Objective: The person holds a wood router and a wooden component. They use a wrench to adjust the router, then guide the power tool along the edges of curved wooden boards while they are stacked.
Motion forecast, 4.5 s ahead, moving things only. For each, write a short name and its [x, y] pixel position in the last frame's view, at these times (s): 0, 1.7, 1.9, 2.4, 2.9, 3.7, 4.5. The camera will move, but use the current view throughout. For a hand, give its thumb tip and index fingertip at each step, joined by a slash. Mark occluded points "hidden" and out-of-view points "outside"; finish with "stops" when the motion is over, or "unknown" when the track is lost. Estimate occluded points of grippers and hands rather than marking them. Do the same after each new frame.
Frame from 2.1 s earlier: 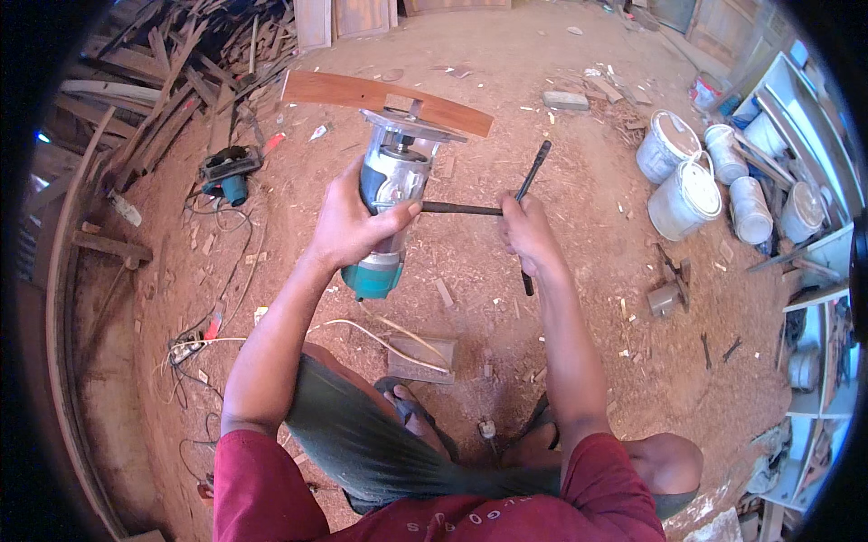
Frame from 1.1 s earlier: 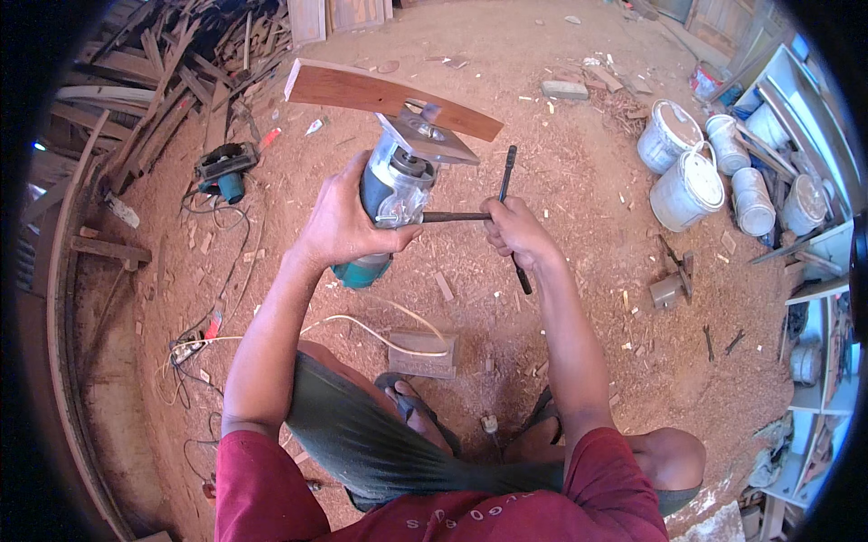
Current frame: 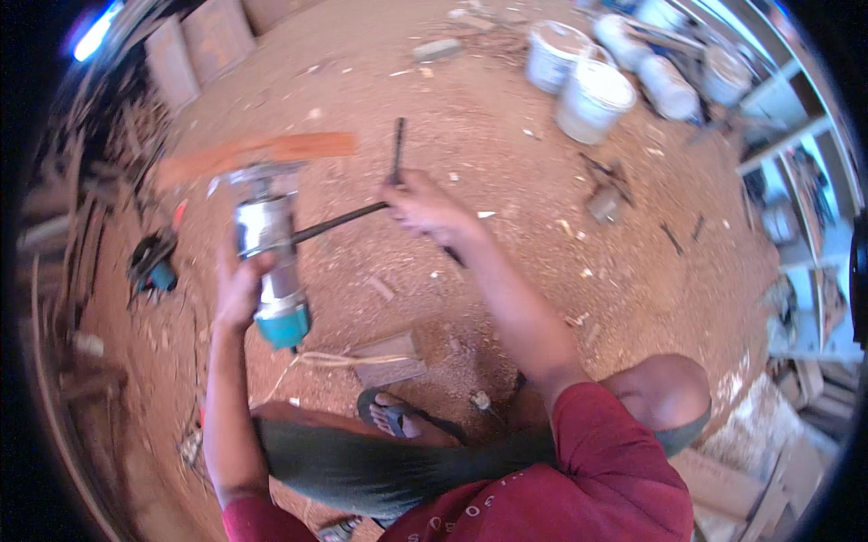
teal and silver trim router with wooden guide: [270, 247] [261, 254] [262, 254] [267, 249] [267, 258] [274, 255] [292, 258]
black Y-shaped socket wrench: [399, 201] [431, 170] [430, 172] [429, 172] [431, 171] [442, 171] [443, 182]
left hand: [264, 254]/[264, 224] [216, 230]/[280, 221] [215, 231]/[281, 221] [229, 231]/[285, 226] [229, 237]/[288, 229] [240, 240]/[291, 230] [253, 242]/[281, 233]
right hand: [371, 191]/[380, 196] [406, 153]/[434, 150] [406, 156]/[437, 154] [421, 154]/[447, 158] [415, 158]/[444, 159] [436, 156]/[465, 159] [436, 160]/[469, 165]

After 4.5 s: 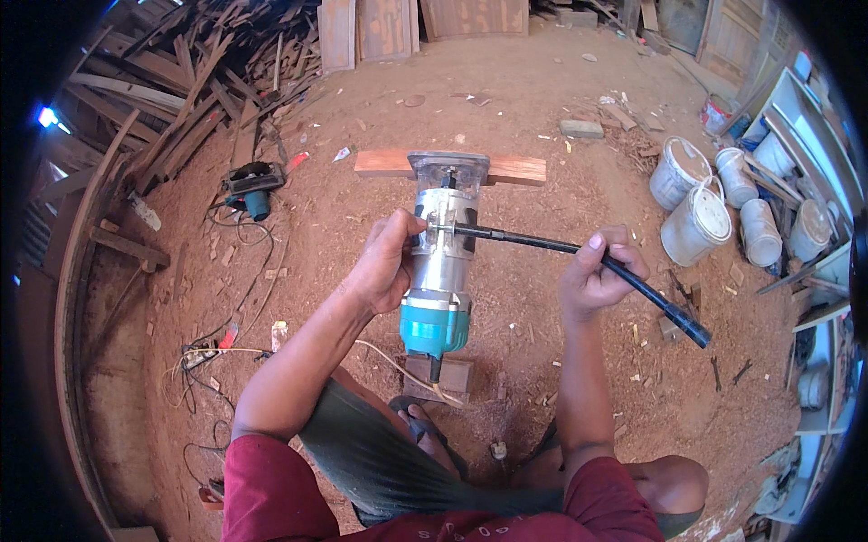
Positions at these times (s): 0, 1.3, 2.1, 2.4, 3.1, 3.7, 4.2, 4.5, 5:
teal and silver trim router with wooden guide: [442, 252] [429, 253] [426, 250] [426, 248] [426, 244] [430, 241] [433, 237] [418, 250] [397, 235]
black Y-shaped socket wrench: [594, 253] [584, 261] [586, 252] [586, 248] [582, 242] [580, 235] [582, 231] [558, 230] [575, 298]
left hand: [418, 221]/[440, 227] [407, 221]/[431, 215] [405, 221]/[425, 206] [405, 217]/[425, 203] [408, 217]/[425, 204] [411, 215]/[427, 198] [416, 204]/[432, 192] [435, 228]/[418, 205] [402, 205]/[400, 211]
right hand: [596, 236]/[617, 250] [589, 237]/[612, 256] [591, 226]/[609, 241] [590, 223]/[606, 237] [585, 217]/[600, 227] [584, 212]/[597, 221] [576, 207]/[590, 210] [563, 210]/[579, 207] [574, 286]/[581, 290]

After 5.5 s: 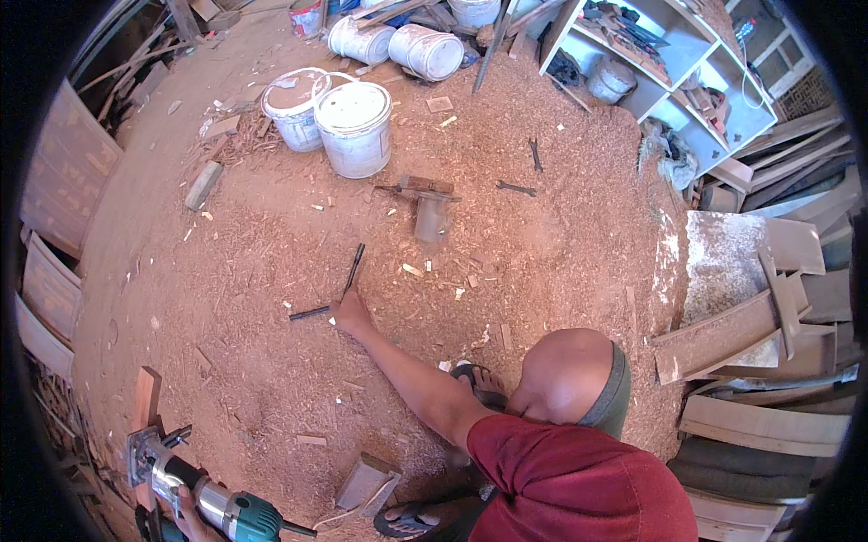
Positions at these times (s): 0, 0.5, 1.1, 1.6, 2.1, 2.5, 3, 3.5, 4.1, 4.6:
teal and silver trim router with wooden guide: [201, 491] [234, 541] hidden hidden hidden hidden hidden hidden hidden hidden
left hand: [176, 485]/[180, 479] outside/[212, 526] unknown
right hand: [333, 300]/[350, 288] [288, 529]/[293, 521] unknown

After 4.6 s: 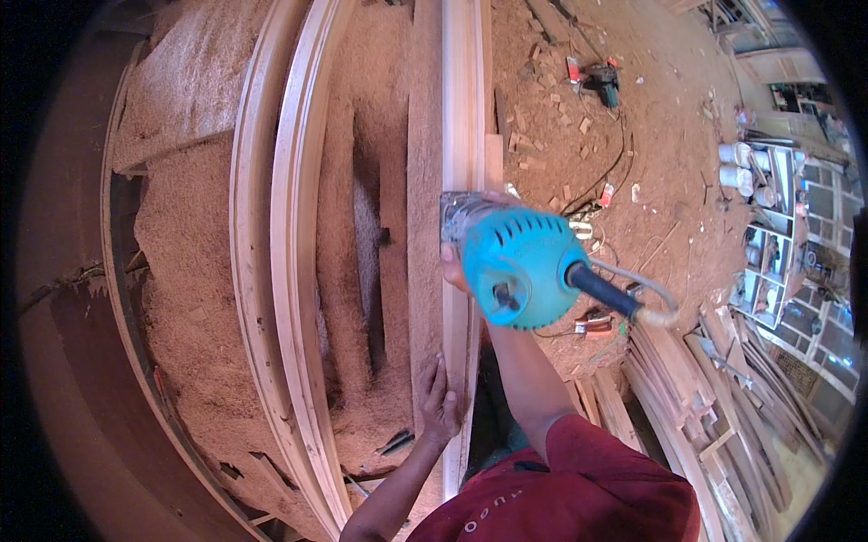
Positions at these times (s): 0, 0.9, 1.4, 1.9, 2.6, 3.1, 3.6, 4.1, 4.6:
teal and silver trim router with wooden guide: [502, 252] [512, 232] [511, 130] [504, 45] outside outside outside outside outside
left hand: [452, 392]/[440, 361] [455, 393]/[441, 363] [455, 393]/[439, 363] [463, 392]/[442, 365] [475, 397]/[447, 370] [474, 403]/[445, 374] unknown
right hand: [470, 241]/[493, 198] [441, 217]/[499, 173] [442, 149]/[471, 114] [441, 61]/[507, 33] outside outside outside outside outside

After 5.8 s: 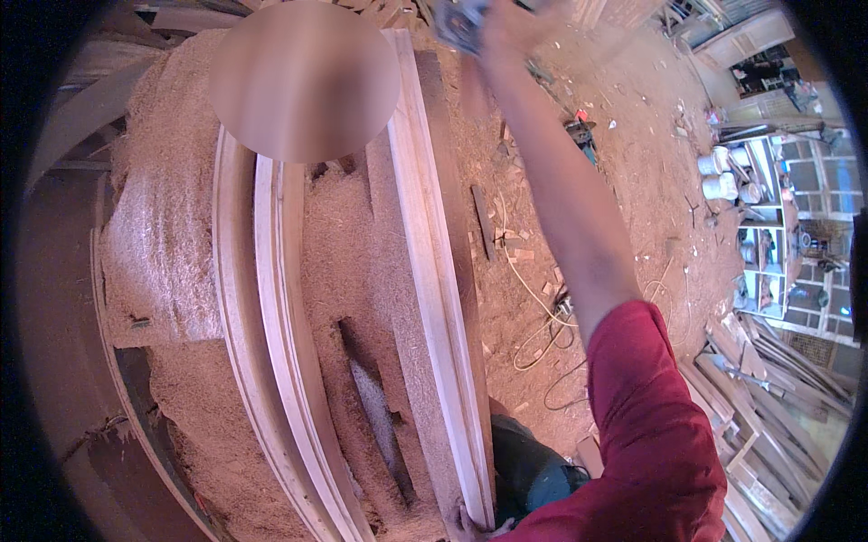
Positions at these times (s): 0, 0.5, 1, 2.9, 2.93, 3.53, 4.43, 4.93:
teal and silver trim router with wooden guide: [469, 16] [645, 302] [526, 494] [490, 296] [493, 307] [519, 447] [504, 387] [497, 306]
right hand: outside [629, 304]/[650, 282] [483, 511]/[514, 479] [424, 330]/[505, 263] [430, 341]/[504, 280] [468, 453]/[508, 418] [441, 403]/[520, 365] [439, 327]/[515, 278]

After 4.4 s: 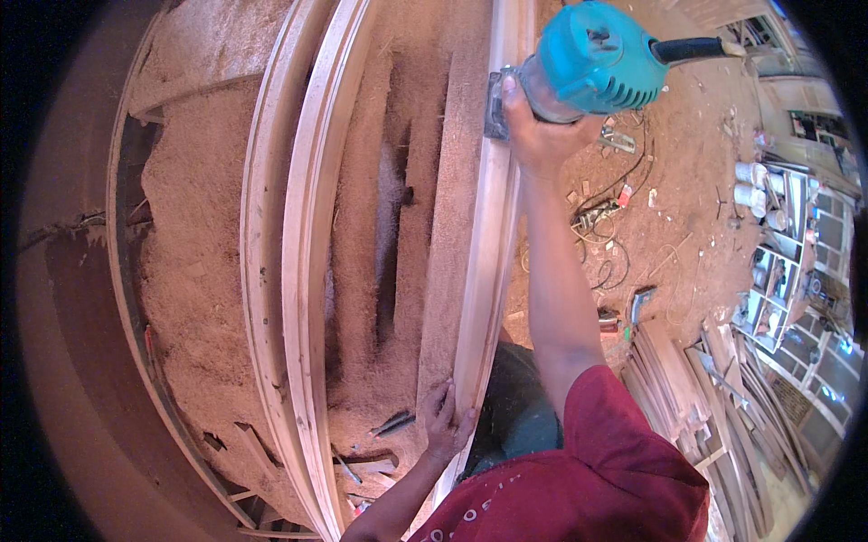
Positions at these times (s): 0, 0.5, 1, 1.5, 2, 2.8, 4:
teal and silver trim router with wooden guide: [570, 76] [567, 21] [536, 7] outside [544, 296] [575, 180] [541, 6]
right hand: [500, 83]/[586, 60] [514, 21]/[583, 9] outside outside [483, 289]/[539, 238] [505, 179]/[561, 148] outside

